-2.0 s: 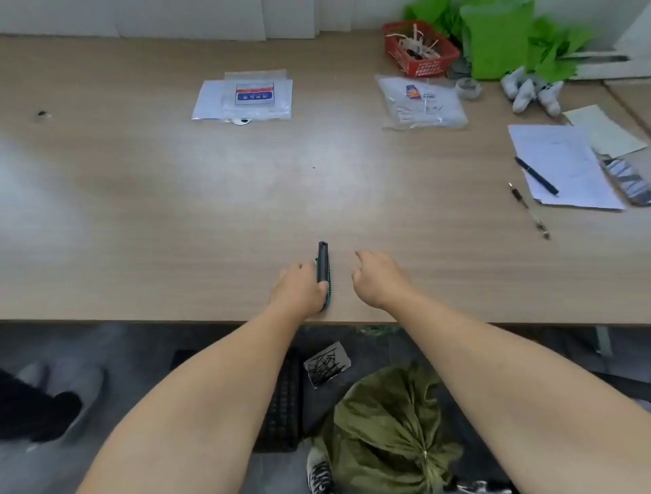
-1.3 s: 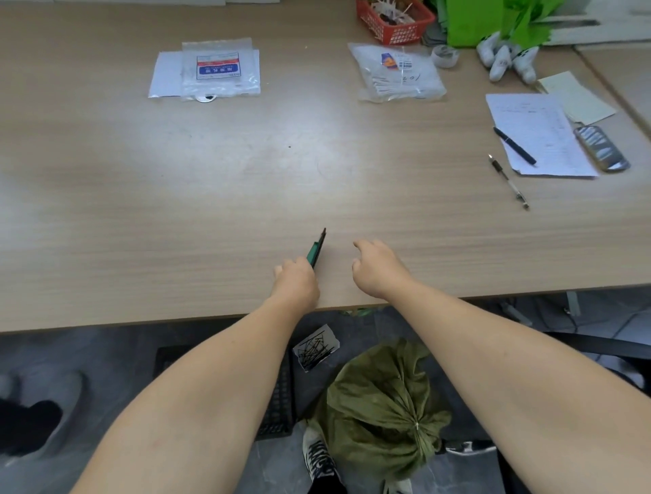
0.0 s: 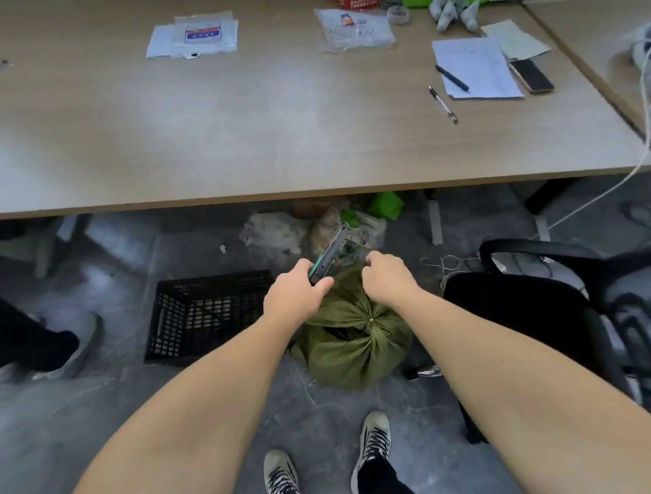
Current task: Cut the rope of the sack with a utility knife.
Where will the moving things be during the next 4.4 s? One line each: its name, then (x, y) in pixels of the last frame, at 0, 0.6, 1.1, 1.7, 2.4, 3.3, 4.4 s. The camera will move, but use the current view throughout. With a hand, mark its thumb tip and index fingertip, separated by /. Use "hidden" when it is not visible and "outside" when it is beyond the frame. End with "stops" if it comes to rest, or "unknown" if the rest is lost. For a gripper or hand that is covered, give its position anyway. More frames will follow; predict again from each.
black and green utility knife: (323, 263) (338, 322) (344, 312) (344, 329) (344, 326) (337, 325) (345, 326)
olive green woven sack: (353, 336) (352, 330) (351, 330) (357, 313) (354, 317) stops
left hand: (331, 277)/(314, 275) (336, 333)/(336, 338) (345, 318)/(343, 323) (346, 337)/(343, 321) (344, 334)/(339, 322) (338, 331)/(331, 323) (345, 333)/(340, 324)
right hand: (369, 266)/(369, 261) (364, 329)/(376, 318) (357, 307)/(365, 313) (373, 315)/(379, 322) (370, 312)/(377, 321) (355, 319)/(359, 319) (371, 312)/(368, 317)

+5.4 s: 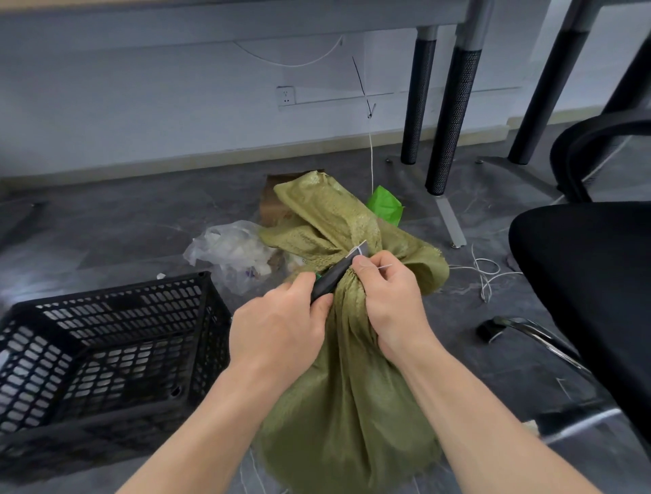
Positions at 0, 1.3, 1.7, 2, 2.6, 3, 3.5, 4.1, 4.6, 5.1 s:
black and green utility knife: (325, 282) (321, 279) (315, 288) (286, 275) (177, 276) (176, 297) (188, 316) (197, 306) (186, 300) (198, 317)
olive green woven sack: (348, 351) (372, 342) (372, 348) (346, 347) stops
short white rope tie: (366, 257) (404, 223) (392, 203) (337, 204) (256, 252) (248, 287) (252, 301) hidden hidden hidden
left hand: (332, 290)/(316, 284) (335, 284)/(326, 298) (333, 291)/(331, 302) (310, 278)/(306, 292) (211, 278)/(213, 289) (201, 296)/(201, 310) (202, 301)/(204, 311) (211, 306)/(211, 297) (201, 316)/(215, 281) (210, 323)/(224, 290)
right hand: (355, 254)/(358, 279) (407, 229)/(401, 212) (383, 198)/(380, 181) (335, 195)/(333, 184) (258, 252)/(255, 254) (252, 285)/(250, 291) (252, 298)/(253, 298) (227, 283)/(218, 293) (226, 273)/(215, 280) (221, 294)/(218, 305)

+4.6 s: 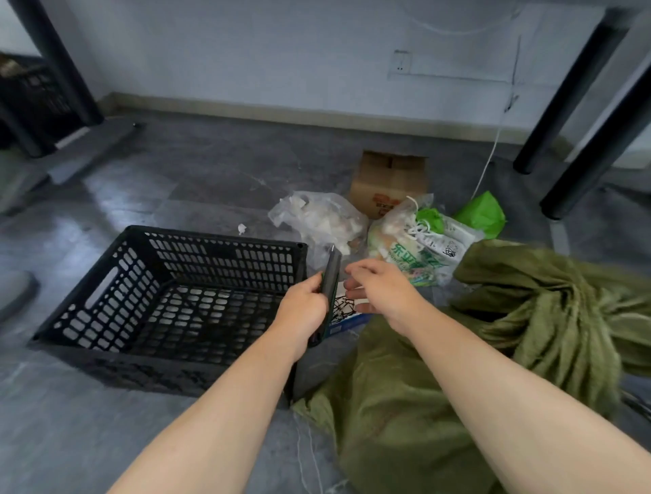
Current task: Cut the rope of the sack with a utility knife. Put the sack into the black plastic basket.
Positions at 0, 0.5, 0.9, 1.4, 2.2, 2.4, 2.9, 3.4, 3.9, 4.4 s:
black and green utility knife: (327, 291) (337, 314) (321, 387) (295, 450) (295, 457) (302, 468) stops
olive green woven sack: (473, 377) (473, 377) (473, 377) (473, 377) (473, 377) (473, 377) (473, 377) (472, 407) (450, 393) (465, 335)
left hand: (325, 306)/(340, 270) (332, 317)/(349, 284) (322, 392)/(321, 359) (294, 441)/(282, 438) (291, 439)/(283, 430) (327, 408)/(329, 413) (371, 344)/(371, 346) (374, 360)/(371, 369) (371, 315)/(378, 324) (443, 232)/(467, 241)
right hand: (354, 265)/(341, 269) (346, 287)/(341, 298) (341, 290)/(330, 294) (326, 327)/(328, 338) (325, 324)/(323, 328) (330, 311)/(328, 316) (461, 267)/(461, 262) (491, 305)/(543, 260) (457, 321)/(450, 273) (509, 274)/(477, 231)

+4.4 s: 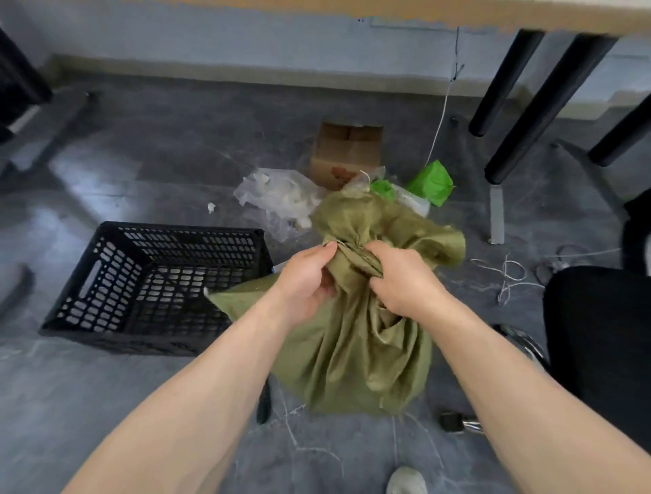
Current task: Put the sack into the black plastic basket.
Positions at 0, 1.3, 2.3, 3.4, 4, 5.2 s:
olive green woven sack: (351, 316) (24, 204) (68, 277) (83, 279) (90, 267) (114, 277)
left hand: (334, 247)/(351, 252) outside outside outside outside outside
right hand: (373, 278)/(361, 243) outside (52, 192)/(85, 192) (63, 223)/(89, 224) (69, 217)/(108, 229) (166, 350)/(188, 347)

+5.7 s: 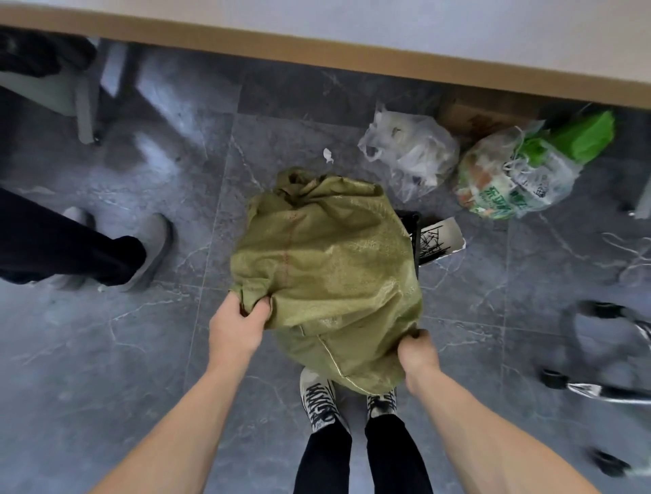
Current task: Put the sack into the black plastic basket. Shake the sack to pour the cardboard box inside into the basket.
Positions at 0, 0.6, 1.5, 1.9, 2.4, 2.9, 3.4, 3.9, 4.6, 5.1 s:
olive green woven sack: (331, 277) (358, 330) (368, 403) (370, 391) (364, 358) (347, 317) (362, 290) (372, 304) (396, 345) (437, 359)
left hand: (266, 297)/(260, 305) (258, 387)/(249, 402) (153, 392)/(160, 385) (130, 349)/(142, 351) (121, 289)/(136, 300) (121, 263)/(116, 274) (47, 187)/(95, 226) (18, 176)/(50, 198) outside unknown
right hand: (411, 342)/(408, 336) (480, 401)/(467, 397) (552, 369)/(523, 365) (564, 340)/(532, 320) (577, 284)/(548, 241) (487, 317)/(513, 322) (616, 193)/(618, 195) outside/(635, 228) outside outside

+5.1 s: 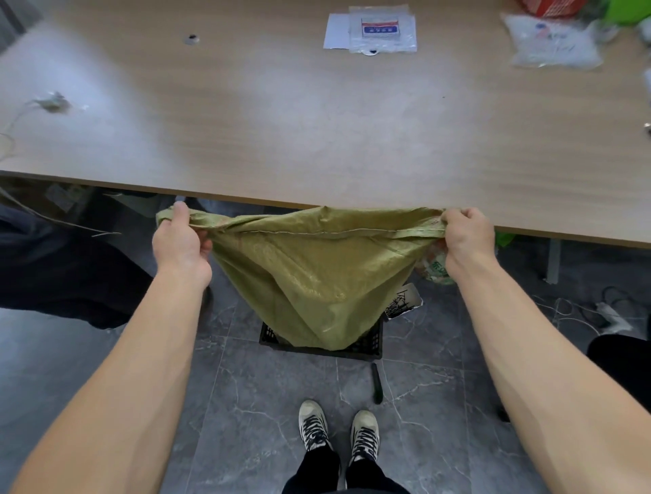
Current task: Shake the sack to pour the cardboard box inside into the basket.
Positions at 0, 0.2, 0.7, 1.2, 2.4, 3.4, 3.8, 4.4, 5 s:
olive green woven sack: (320, 272) (323, 271) (324, 267) (326, 272) (328, 244) (321, 236) (318, 238) (309, 224) (329, 236)
left hand: (181, 205)/(192, 213) (184, 202)/(197, 209) (173, 185)/(186, 195) (158, 178)/(175, 185) (102, 90)/(131, 97) (53, 39)/(85, 56) (74, 40)/(87, 69) (9, 67)/outside outside
right hand: (445, 218)/(443, 219) (440, 217)/(441, 219) (455, 199)/(453, 200) (466, 192)/(467, 195) (491, 128)/(493, 126) (519, 83)/(524, 78) (539, 84)/(527, 61) (583, 53)/(600, 31) outside

